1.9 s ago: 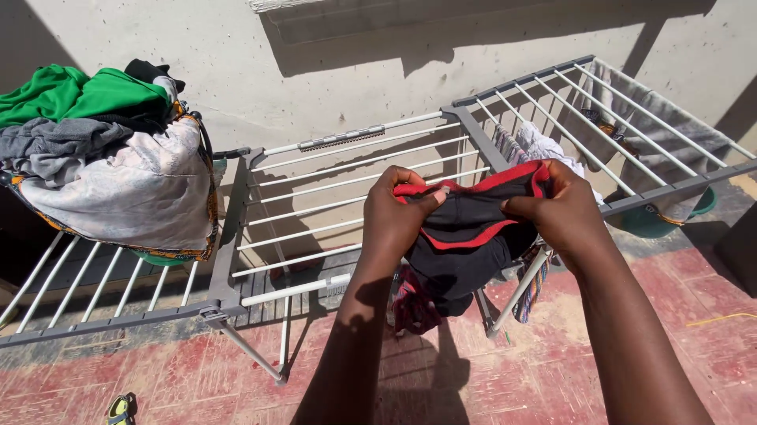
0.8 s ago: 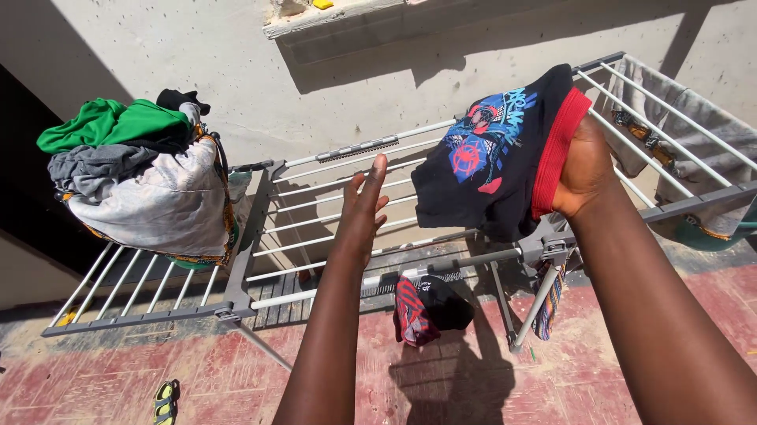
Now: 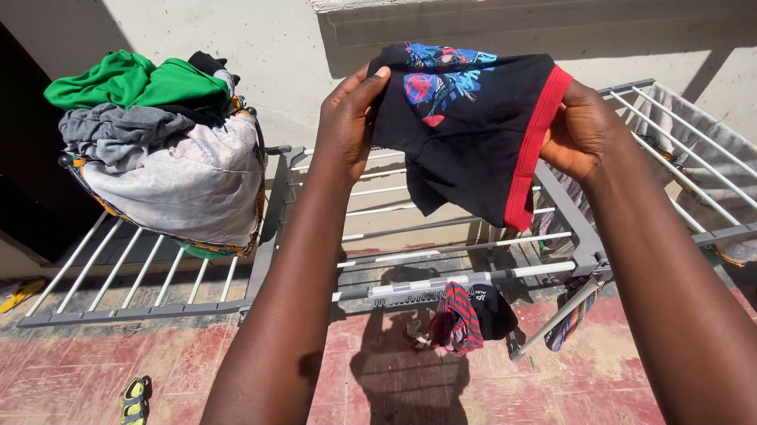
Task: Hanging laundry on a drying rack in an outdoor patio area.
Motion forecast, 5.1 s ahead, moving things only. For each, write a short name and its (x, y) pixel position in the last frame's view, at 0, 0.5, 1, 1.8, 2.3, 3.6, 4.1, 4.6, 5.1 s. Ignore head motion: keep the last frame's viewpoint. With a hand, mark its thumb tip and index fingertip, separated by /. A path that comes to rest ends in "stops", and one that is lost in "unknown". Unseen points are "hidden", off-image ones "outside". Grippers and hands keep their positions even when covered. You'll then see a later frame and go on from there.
black boxer briefs with red waistband: (467, 128) (399, 159) (410, 170) (514, 213) (514, 211) (501, 222) stops
left hand: (383, 72)/(391, 65) (362, 104)/(358, 96) (366, 125)/(359, 128) (463, 204)/(451, 197) (478, 204)/(468, 189) (506, 242)/(496, 248) (486, 233)/(480, 223) (460, 233)/(454, 229) (478, 255)/(466, 235)
right hand: (544, 73)/(521, 77) (472, 93)/(465, 77) (464, 164)/(461, 127) (536, 199)/(525, 205) (527, 214)/(529, 206) (504, 248)/(503, 246) (486, 255)/(487, 253) (513, 216)/(519, 206) (514, 228)/(509, 220)

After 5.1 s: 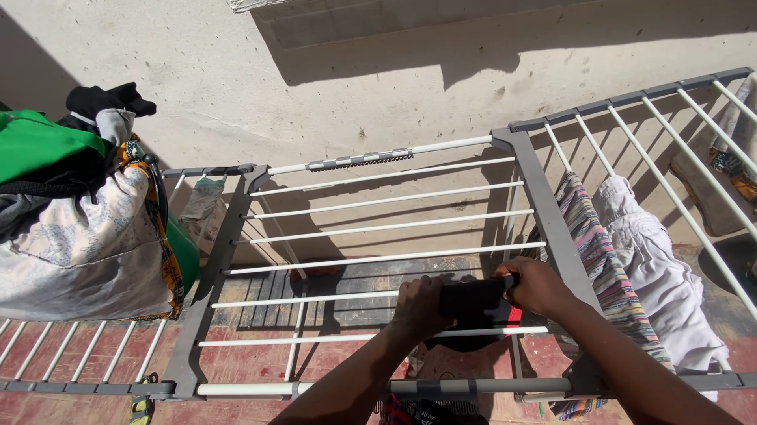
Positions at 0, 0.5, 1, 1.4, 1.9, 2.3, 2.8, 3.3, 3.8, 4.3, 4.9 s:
black boxer briefs with red waistband: (473, 302) (485, 291) (467, 306) (468, 306) (520, 296) stops
green garment: (45, 144) (45, 144) (45, 144) (45, 144) (45, 144) (45, 144) (3, 135) (84, 83) (315, 193) (393, 265) (452, 218)
left hand: (454, 320)/(442, 292) (449, 292)/(451, 286) (452, 303)/(452, 289) (388, 272)/(391, 262) (134, 212)/(146, 201) outside outside outside (185, 184)/(202, 167) (329, 204)/(341, 153) (423, 251)/(417, 241)
right hand: (505, 288)/(499, 275) (527, 283)/(521, 266) (487, 300)/(483, 288) (474, 293)/(482, 272) (213, 243)/(234, 228) outside/(26, 118) outside/(17, 139) (53, 35)/(37, 18) (380, 138)/(366, 124) (415, 219)/(424, 180) (450, 165)/(444, 138)

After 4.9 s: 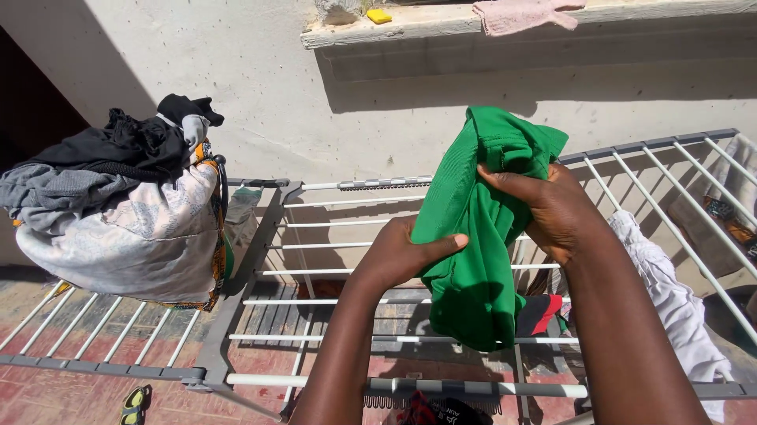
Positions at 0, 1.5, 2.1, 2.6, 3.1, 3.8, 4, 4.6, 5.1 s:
green garment: (483, 224) (437, 227) (447, 243) (482, 262) (486, 275) (416, 301) (402, 302) (359, 284) (365, 326)
left hand: (462, 244)/(452, 241) (348, 183)/(364, 186) (365, 178)/(374, 208) (384, 213)/(391, 221) (397, 240)/(410, 245) (339, 244)/(353, 246) (311, 254)/(320, 259) (294, 232)/(301, 234) (297, 288)/(290, 294)
right hand: (492, 176)/(486, 158) (509, 198)/(521, 174) (545, 193)/(548, 206) (595, 186)/(595, 186) (549, 197)/(545, 211) (476, 269)/(470, 271) (470, 274)/(466, 273) (431, 250)/(427, 244) (428, 284)/(422, 289)

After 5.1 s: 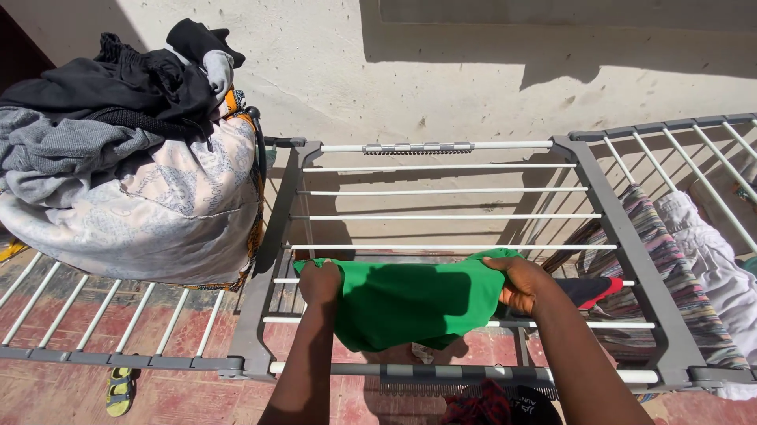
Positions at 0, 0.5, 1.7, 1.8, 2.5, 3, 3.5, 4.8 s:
green garment: (412, 301) (405, 295) (408, 291) (405, 282) (406, 291) (419, 292) (413, 297) (420, 304)
black shorts with elastic waistband: (118, 83) (118, 83) (118, 83) (118, 83) (118, 83) (118, 83) (118, 83) (175, 82)
left hand: (329, 260)/(319, 266) (350, 271)/(334, 265) (389, 289)/(383, 295) (381, 288)/(372, 300) (354, 286)/(351, 278) (351, 297)/(354, 286) (336, 287)/(345, 278) (157, 81)/(137, 76)
right hand: (487, 258)/(478, 263) (455, 260)/(448, 258) (430, 301)/(434, 301) (432, 291)/(444, 303) (462, 278)/(463, 274) (482, 298)/(478, 290) (480, 283)/(472, 274) (312, 227)/(312, 222)

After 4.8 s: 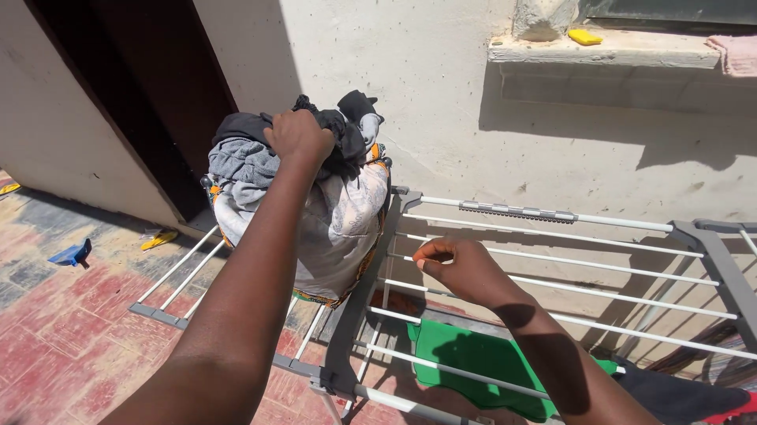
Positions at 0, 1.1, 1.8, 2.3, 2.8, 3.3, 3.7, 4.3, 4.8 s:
black shorts with elastic waistband: (329, 136) (320, 128) (474, 150) (647, 317) (702, 416) (685, 369) outside (686, 389) (728, 320)
left hand: (322, 135)/(308, 130) (326, 133)/(316, 120) (559, 191)/(566, 173) (629, 266)/(626, 276) (725, 361)/(707, 328) (750, 257)/(709, 263) outside (703, 277)/(651, 276) (679, 332)/(621, 312)
right hand: (420, 264)/(417, 261) (376, 210)/(372, 204) (589, 152)/(530, 151) (635, 290)/(611, 283) (743, 318)/(738, 311) outside (725, 315)/(678, 302) outside/(705, 306) outside

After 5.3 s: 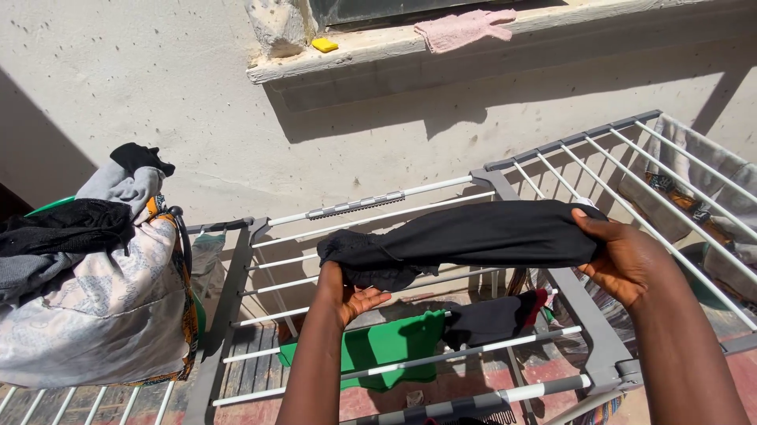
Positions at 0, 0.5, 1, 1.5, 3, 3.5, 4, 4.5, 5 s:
black shorts with elastic waistband: (461, 240) (475, 265) (432, 220) (567, 273) (477, 242) (447, 234) (389, 179) (408, 274) (430, 278)
left hand: (343, 255)/(370, 271) (366, 244)/(377, 255) (478, 215)/(450, 195) (581, 304)/(561, 244) (499, 293)/(460, 236) (390, 193)/(378, 177) (318, 149)/(312, 137) (383, 213)/(372, 159) (343, 210)/(336, 208)
right hand: (571, 218)/(564, 227) (596, 235)/(595, 248) (461, 255)/(452, 250) (493, 199)/(464, 212) (535, 167)/(529, 161) (511, 143)/(509, 127) (449, 132)/(470, 108) (359, 187)/(360, 120) (561, 290)/(551, 261)

